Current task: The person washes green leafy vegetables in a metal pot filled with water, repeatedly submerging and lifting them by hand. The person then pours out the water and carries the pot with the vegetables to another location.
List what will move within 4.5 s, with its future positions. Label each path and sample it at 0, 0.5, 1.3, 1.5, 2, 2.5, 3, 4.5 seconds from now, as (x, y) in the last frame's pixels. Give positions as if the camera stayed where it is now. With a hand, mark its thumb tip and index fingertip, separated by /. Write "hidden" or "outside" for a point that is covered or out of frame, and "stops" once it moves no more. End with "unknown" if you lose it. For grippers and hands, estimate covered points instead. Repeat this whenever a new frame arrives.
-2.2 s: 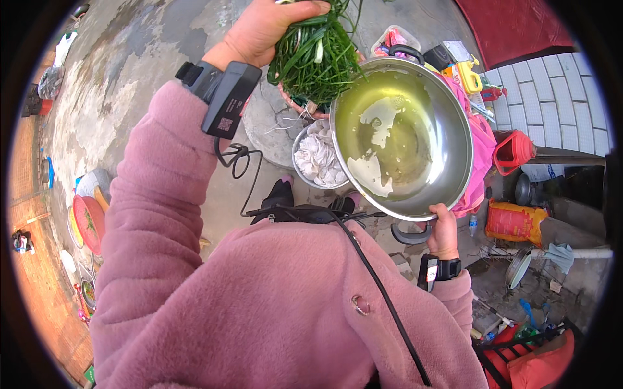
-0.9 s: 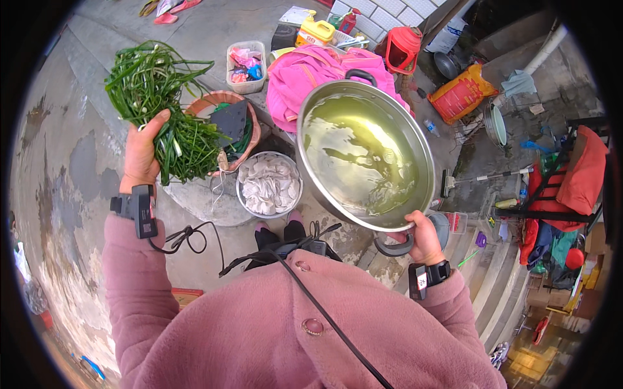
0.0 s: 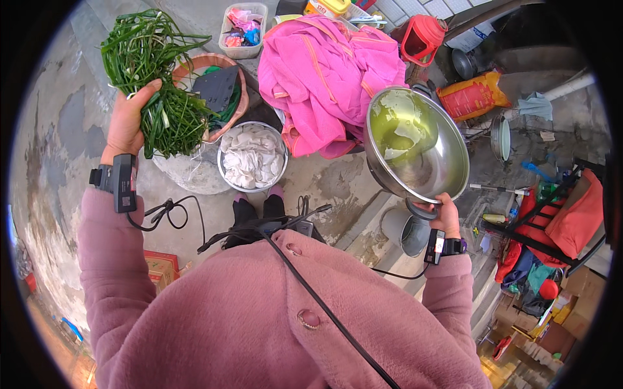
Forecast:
steel pot with black handles: (417, 146) (411, 129) (412, 123) (413, 122) (414, 116) (414, 108) (412, 99) (418, 104)
bunch of green leafy vegetables: (156, 86) (153, 98) (151, 99) (147, 100) (141, 109) (140, 113) (141, 120) (140, 114)
left hand: (155, 81)/(157, 69) (152, 97)/(152, 85) (150, 100)/(150, 88) (147, 101)/(146, 89) (141, 107)/(142, 98) (140, 112)/(140, 103) (137, 119)/(138, 113) (140, 113)/(139, 106)
right hand: (437, 197)/(427, 194) (443, 171)/(434, 171) (450, 152)/(449, 158) (453, 147)/(450, 155) (457, 133)/(452, 142) (457, 116)/(454, 125) (453, 95)/(458, 100) (470, 101)/(473, 108)

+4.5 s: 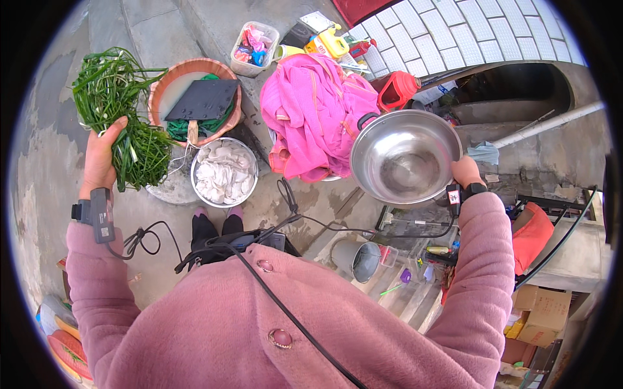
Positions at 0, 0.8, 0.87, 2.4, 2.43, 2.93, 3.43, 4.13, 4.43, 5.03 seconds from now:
steel pot with black handles: (406, 157) (369, 96) (355, 102) (353, 106) stops
bunch of green leafy vegetables: (122, 119) (217, 59) (252, 48) (343, 106) (342, 106) (342, 109) (346, 107) (347, 116) (339, 118) (345, 117)
left hand: (122, 118)/(122, 106) (219, 63)/(218, 45) (258, 54)/(253, 35) (339, 117)/(319, 98) (339, 118)/(319, 100) (319, 112)/(310, 91) (332, 113)/(335, 91) (331, 112)/(331, 104) (322, 98)/(323, 83) (323, 131)/(329, 134)
right hand: (456, 163)/(456, 169) (394, 143)/(389, 144) (382, 141)/(377, 142) (375, 147)/(369, 146) (376, 147)/(369, 146) (373, 148)/(367, 147) (376, 148)/(370, 147) (373, 150)/(366, 146) stops

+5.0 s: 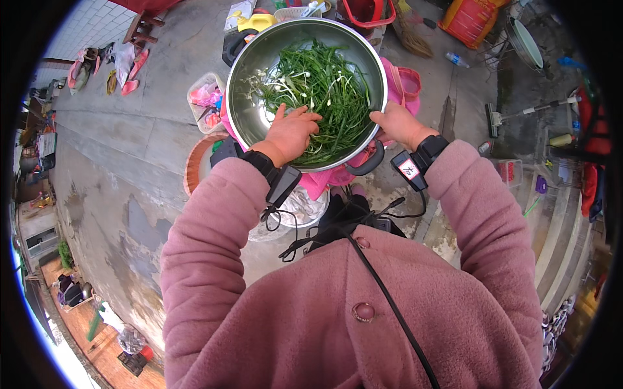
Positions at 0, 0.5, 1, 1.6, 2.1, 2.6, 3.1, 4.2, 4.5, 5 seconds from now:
steel pot with black handles: (306, 94) (307, 95) (307, 96) (307, 97) (307, 101) (310, 102) (288, 115) (158, 287) (130, 273) (94, 236)
bunch of green leafy vegetables: (314, 101) (311, 102) (311, 104) (308, 104) (308, 110) (308, 113) (272, 117) (163, 291) (134, 277) (96, 240)
left hand: (304, 138)/(315, 133) (316, 120)/(333, 111) (300, 121)/(307, 113) (289, 130)/(283, 127) (271, 164)/(275, 155) (221, 223)/(228, 201) (215, 305)/(220, 301) (184, 349)/(185, 348) (172, 346)/(172, 345) (114, 295)/(114, 294)
right hand: (373, 114)/(367, 116) (372, 114)/(369, 117) (373, 115)/(368, 118) (370, 118)/(367, 120) (368, 121)/(362, 120) (374, 117)/(368, 117) (387, 162)/(379, 155) (167, 277)/(173, 275) (135, 264)/(139, 262) (96, 232)/(99, 232)

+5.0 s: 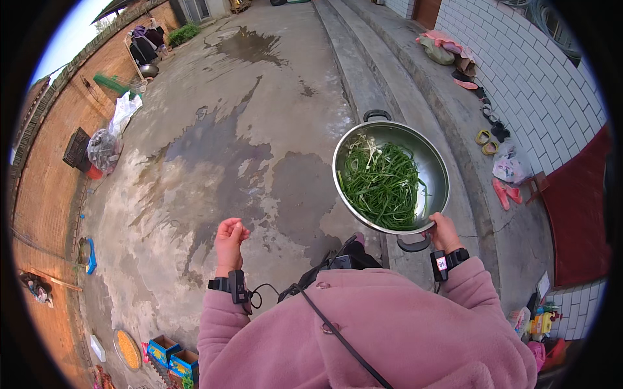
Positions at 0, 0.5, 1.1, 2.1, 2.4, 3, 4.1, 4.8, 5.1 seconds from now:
steel pot with black handles: (390, 178) (370, 82) (342, 37) (315, 12) (312, 9) (310, 0) outside outside outside
bunch of green leafy vegetables: (380, 183) (364, 85) (338, 40) (313, 14) (310, 11) (308, 1) outside outside outside
left hand: (238, 224)/(238, 221) (260, 99)/(262, 98) (282, 43)/(283, 42) (288, 11)/(290, 12) (287, 7)/(289, 8) (283, 1)/(283, 1) outside outside outside
right hand: (431, 215)/(423, 216) (402, 103)/(397, 106) (363, 41)/(362, 44) (330, 12)/(330, 14) (326, 8)/(325, 10) (320, 0)/(320, 2) outside outside outside

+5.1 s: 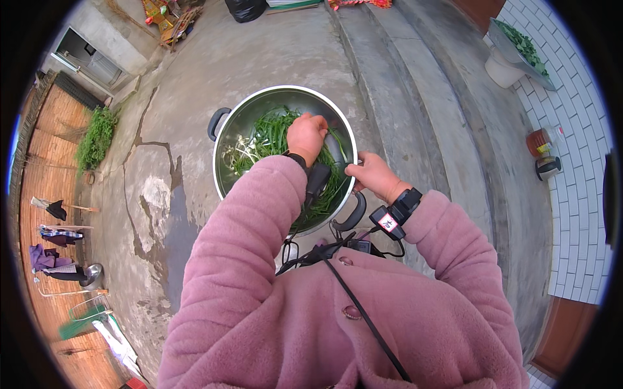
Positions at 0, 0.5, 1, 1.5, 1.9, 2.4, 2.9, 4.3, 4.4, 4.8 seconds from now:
steel pot with black handles: (284, 159) (279, 167) (288, 155) (304, 107) (318, 67) (321, 27) (344, 5) (404, 24) (404, 27) (405, 34)
bunch of green leafy vegetables: (273, 144) (267, 153) (280, 147) (305, 115) (311, 73) (316, 30) (337, 6) (400, 23) (401, 25) (400, 31)
left hand: (323, 132)/(322, 128) (317, 140)/(316, 137) (325, 128)/(322, 125) (285, 85)/(288, 85) (278, 50)/(275, 48) (294, 11)/(297, 11) outside outside outside outside
right hand: (347, 171)/(346, 166) (339, 180)/(338, 172) (350, 169)/(349, 165) (358, 119)/(356, 123) (356, 75)/(354, 81) (349, 32)/(349, 38) (363, 11)/(362, 17) (409, 34)/(407, 38) (410, 36)/(408, 40) (414, 44)/(413, 49)

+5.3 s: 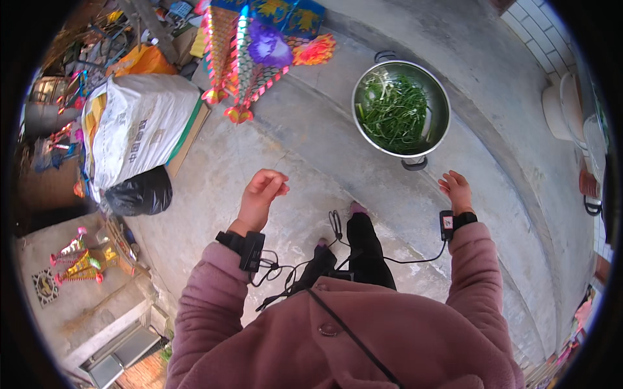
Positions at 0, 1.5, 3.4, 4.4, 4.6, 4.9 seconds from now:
left hand: (278, 178)/(280, 180) (456, 358)/(453, 358) (513, 377)/(515, 376) outside (517, 388)/(515, 388) outside
right hand: (448, 175)/(448, 172) outside/(398, 385) outside outside outside outside

